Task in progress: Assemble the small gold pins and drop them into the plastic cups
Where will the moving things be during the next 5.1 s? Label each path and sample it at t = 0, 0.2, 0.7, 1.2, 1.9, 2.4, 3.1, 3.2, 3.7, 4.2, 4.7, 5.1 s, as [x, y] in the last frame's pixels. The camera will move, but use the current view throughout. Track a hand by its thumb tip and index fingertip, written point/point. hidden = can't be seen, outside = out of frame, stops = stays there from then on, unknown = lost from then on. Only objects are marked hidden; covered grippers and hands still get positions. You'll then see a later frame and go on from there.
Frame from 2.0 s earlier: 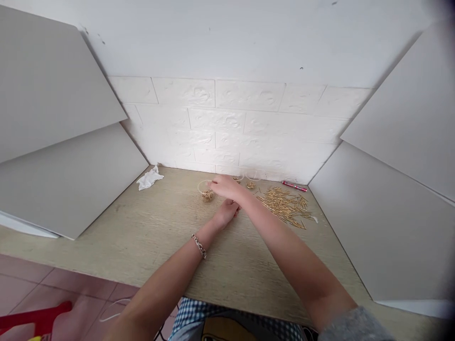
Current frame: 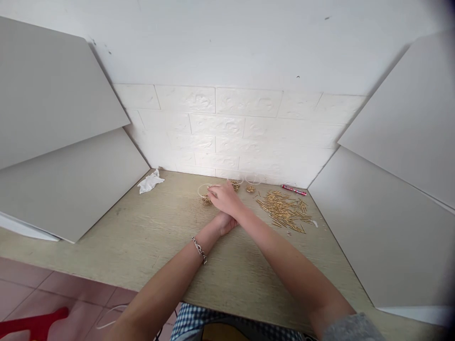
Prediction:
left hand: [241, 202]/[244, 204] [240, 202]/[244, 204] [238, 197]/[241, 199] [247, 207]/[246, 210] [248, 211]/[245, 205] [246, 210]/[243, 207] [248, 210]/[248, 213] [248, 211]/[247, 212] [246, 211]/[246, 214] stops
right hand: [209, 193]/[207, 196] [208, 193]/[206, 197] [251, 190]/[240, 198] [251, 202]/[245, 205] [252, 205]/[249, 210] [249, 208]/[246, 209] [249, 210]/[248, 210] [249, 210]/[248, 211] [248, 210]/[246, 212] [249, 212]/[244, 213] [249, 209]/[246, 216] [257, 202]/[249, 212]

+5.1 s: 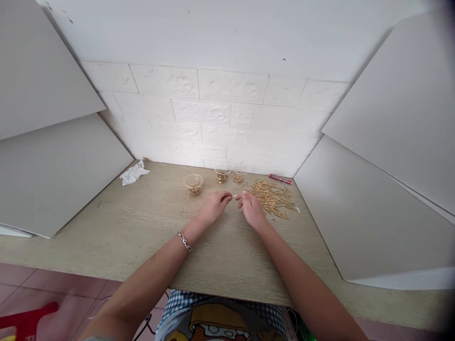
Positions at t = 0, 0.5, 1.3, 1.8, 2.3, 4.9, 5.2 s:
left hand: [231, 198]/[232, 202] [233, 198]/[234, 201] [222, 198]/[226, 193] [224, 201]/[229, 201] [226, 204]/[231, 204] [195, 182]/[193, 184] [209, 172]/[208, 175]
right hand: [242, 191]/[235, 202] [231, 201]/[228, 198] [232, 200]/[232, 205] [231, 201]/[232, 206] [232, 200]/[232, 206] [233, 199]/[234, 204] [235, 195]/[235, 202]

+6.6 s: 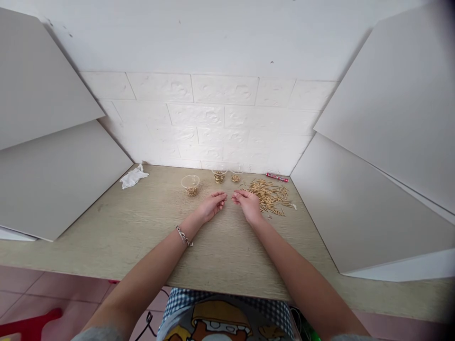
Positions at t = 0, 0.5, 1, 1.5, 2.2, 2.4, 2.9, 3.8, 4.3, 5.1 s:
left hand: [227, 196]/[225, 195] [226, 192]/[221, 201] [226, 193]/[229, 196] [228, 194]/[227, 202] [230, 197]/[229, 200] [229, 198]/[228, 202] [227, 199]/[229, 204] [227, 195]/[229, 198] [227, 195]/[230, 197] [229, 198]/[233, 199]
right hand: [233, 193]/[233, 193] [234, 190]/[236, 202] [231, 196]/[229, 195] [232, 195]/[230, 198] [232, 198]/[229, 198] [232, 198]/[228, 198] [231, 199]/[227, 201] [232, 195]/[231, 197] [234, 194]/[232, 199] [237, 189]/[235, 208]

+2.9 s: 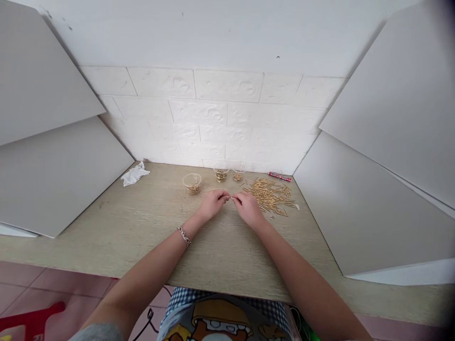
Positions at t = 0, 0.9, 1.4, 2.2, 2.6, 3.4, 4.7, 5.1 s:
left hand: [229, 198]/[230, 203] [229, 194]/[231, 197] [229, 194]/[232, 196] [232, 197]/[235, 198] [226, 193]/[228, 193] [230, 197]/[232, 198] [228, 193]/[230, 192] [230, 197]/[234, 198]
right hand: [233, 198]/[229, 200] [234, 194]/[233, 196] [236, 193]/[234, 198] [239, 188]/[238, 207] [234, 193]/[233, 193] [236, 190]/[238, 206] [232, 194]/[231, 199] [236, 192]/[235, 199]

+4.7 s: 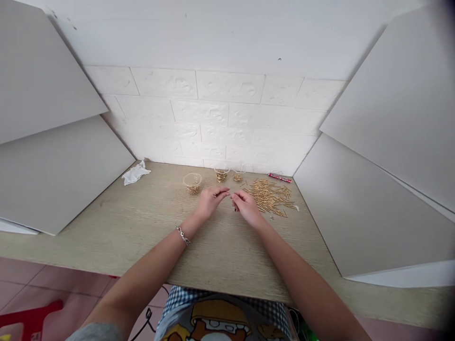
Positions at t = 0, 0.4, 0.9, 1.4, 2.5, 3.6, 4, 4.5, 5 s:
left hand: [229, 193]/[230, 192] [230, 197]/[234, 198] [231, 202]/[234, 204] [231, 202]/[234, 203] [232, 202]/[234, 203] [233, 198]/[233, 199] stops

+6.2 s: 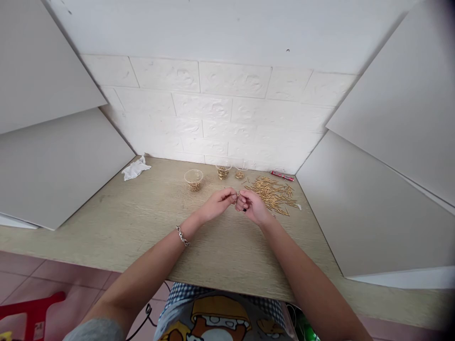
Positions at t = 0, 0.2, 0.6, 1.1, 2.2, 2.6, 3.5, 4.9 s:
left hand: [239, 196]/[237, 204] [239, 196]/[237, 204] [240, 197]/[238, 206] [234, 197]/[233, 204] [232, 192]/[232, 196] [232, 192]/[233, 195] [232, 193]/[233, 196] [229, 202]/[231, 203]
right hand: [240, 192]/[245, 202] [240, 192]/[245, 202] [240, 193]/[245, 202] [237, 194]/[243, 203] [235, 197]/[234, 192] [236, 195]/[234, 196] [239, 192]/[233, 192] [235, 202]/[231, 201]

